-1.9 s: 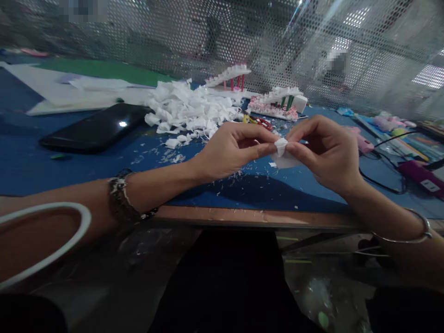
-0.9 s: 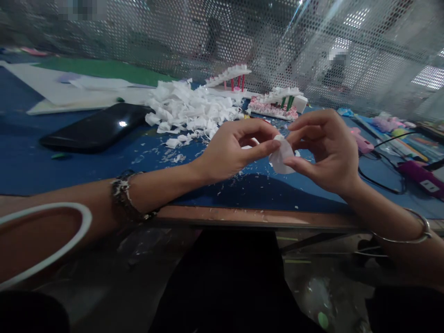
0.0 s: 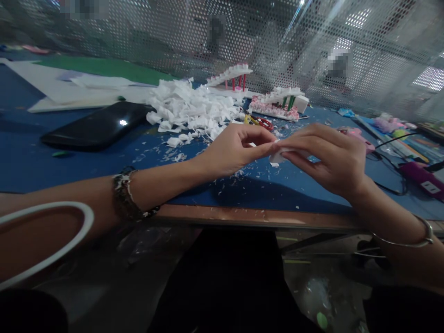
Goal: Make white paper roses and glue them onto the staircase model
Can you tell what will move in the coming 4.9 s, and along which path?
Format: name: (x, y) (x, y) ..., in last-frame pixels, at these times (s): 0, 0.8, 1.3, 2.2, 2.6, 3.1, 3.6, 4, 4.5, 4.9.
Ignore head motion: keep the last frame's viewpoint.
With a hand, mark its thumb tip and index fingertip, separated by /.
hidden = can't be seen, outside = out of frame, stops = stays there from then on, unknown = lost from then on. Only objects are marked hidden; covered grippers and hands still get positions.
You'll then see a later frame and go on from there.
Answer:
small white paper rose: (279, 154) (282, 150) (284, 144) (285, 146) (286, 151) (283, 148) (279, 154) stops
left hand: (287, 149)/(279, 152) (288, 158)/(283, 153) (285, 150)/(290, 149) (282, 148)/(289, 147) (289, 157)/(293, 154) (285, 147)/(279, 150) (285, 150)/(279, 155) (286, 152)/(280, 156) (285, 154)/(279, 156) (286, 156)/(286, 154)
right hand: (287, 160)/(273, 152) (283, 153)/(289, 155) (289, 148)/(295, 151) (288, 150)/(298, 151) (286, 155)/(297, 155) (294, 153)/(286, 148) (291, 158)/(277, 152) (293, 158)/(279, 155) (292, 165)/(282, 156) (287, 155)/(290, 157)

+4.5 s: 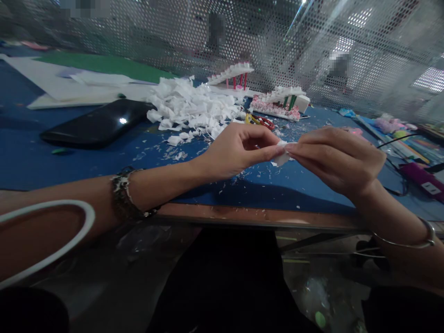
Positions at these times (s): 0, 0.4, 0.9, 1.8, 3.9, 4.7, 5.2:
small white paper rose: (282, 152) (284, 152) (285, 151) (286, 146) (277, 143) (273, 135) (263, 120)
pink hot glue gun: (365, 140) (365, 140) (365, 140) (365, 140) (353, 137) (350, 135) (353, 85)
left hand: (287, 153)/(281, 155) (288, 155)/(288, 153) (298, 167)/(291, 157) (284, 148)/(294, 145) (269, 148)/(280, 144) (258, 145)/(261, 147) (255, 125)/(257, 130)
right hand: (294, 165)/(284, 156) (289, 154)/(292, 157) (285, 156)/(298, 158) (291, 148)/(296, 145) (346, 135)/(356, 141) (341, 142)/(360, 141) (335, 109)/(366, 110)

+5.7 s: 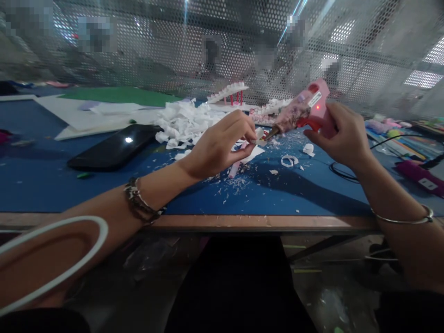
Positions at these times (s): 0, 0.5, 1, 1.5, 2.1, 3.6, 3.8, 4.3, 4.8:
small white paper rose: (259, 137) (258, 137) (257, 135) (261, 138) (267, 152) (269, 155) stops
pink hot glue gun: (306, 108) (304, 110) (305, 111) (336, 139) (343, 144) stops
left hand: (253, 143)/(255, 144) (253, 145)/(256, 146) (251, 142)/(252, 142) (254, 146)/(254, 146) (267, 158)/(262, 147) (268, 162)/(265, 153) (271, 164)/(269, 149) (273, 165)/(270, 145) (270, 164)/(274, 145)
right hand: (300, 133)/(317, 126) (300, 134)/(313, 124) (302, 132)/(313, 124) (332, 138)/(342, 140) (278, 157)/(275, 153) (277, 155)/(277, 159) (277, 155)/(276, 158) (283, 148)/(284, 153) (271, 158)/(276, 152)

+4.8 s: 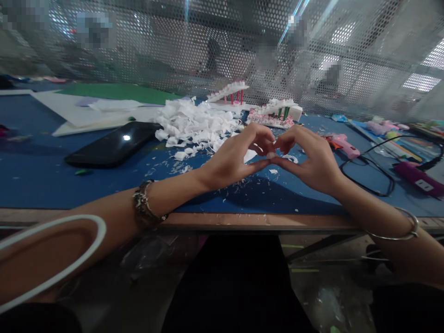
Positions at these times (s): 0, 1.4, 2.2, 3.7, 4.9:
small white paper rose: (271, 155) (273, 152) (268, 154) (236, 114) (242, 99)
yellow-handled scissors: hidden (248, 130) (248, 130) (252, 135) (285, 136)
left hand: (270, 164)/(274, 144) (274, 158)/(264, 156) (274, 152)/(265, 169) (231, 113)/(235, 129) (237, 108)/(241, 118)
right hand: (272, 157)/(276, 152) (270, 168)/(268, 151) (273, 156)/(270, 158) (259, 133)/(264, 134) (267, 149)/(278, 144)

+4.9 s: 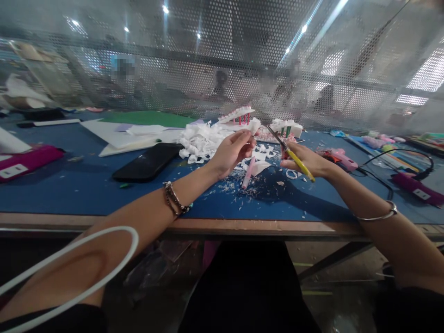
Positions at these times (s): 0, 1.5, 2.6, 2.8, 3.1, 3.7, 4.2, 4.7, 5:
small white paper rose: (255, 126) (255, 143) (264, 158) (264, 160) (267, 156) (266, 158) (269, 173) (267, 190) (267, 190)
yellow-handled scissors: (290, 153) (284, 161) (288, 173) stops
left hand: (250, 132)/(253, 140) (256, 142)/(258, 148) (263, 154)/(257, 170) (264, 155)/(260, 173) (270, 155)/(269, 163) (268, 155)/(265, 165) (273, 178)/(267, 176) (266, 197)/(264, 184) (265, 171)/(256, 170)
right hand: (275, 164)/(283, 159) (266, 161)/(290, 169) (265, 162)/(265, 148) (262, 163)/(262, 157) (267, 160)/(268, 158) (269, 158)/(267, 157) (281, 143)/(276, 149) (276, 151)/(282, 156) (272, 156)/(278, 163)

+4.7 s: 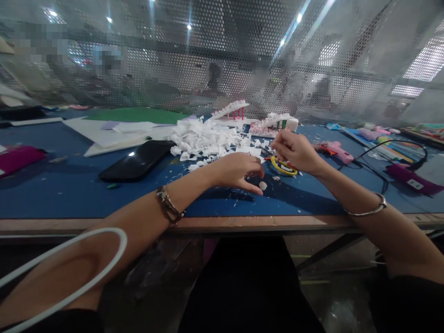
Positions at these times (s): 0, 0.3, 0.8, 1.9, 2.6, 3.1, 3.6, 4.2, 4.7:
small white paper rose: (263, 186) (263, 186) (263, 186) (263, 186) (262, 183) (262, 181) (262, 182) (262, 186) (258, 176)
pink pen: (242, 173) (242, 173) (242, 173) (254, 160) (295, 153) (293, 153) (309, 138) (311, 142) (317, 144)
left hand: (261, 193)/(260, 179) (260, 166)/(251, 165) (267, 162)/(259, 147) (258, 163)/(243, 173) (264, 186)/(262, 183) (264, 185)/(262, 182) (264, 186)/(262, 183) (264, 189)/(260, 186) (261, 180)/(259, 177)
right hand: (270, 145)/(276, 150) (266, 151)/(273, 158) (258, 158)/(262, 163) (266, 158)/(257, 150) (276, 137)/(280, 142) (272, 140)/(280, 140) (287, 134)/(295, 128) (288, 133)/(294, 133) (283, 138)/(281, 150)

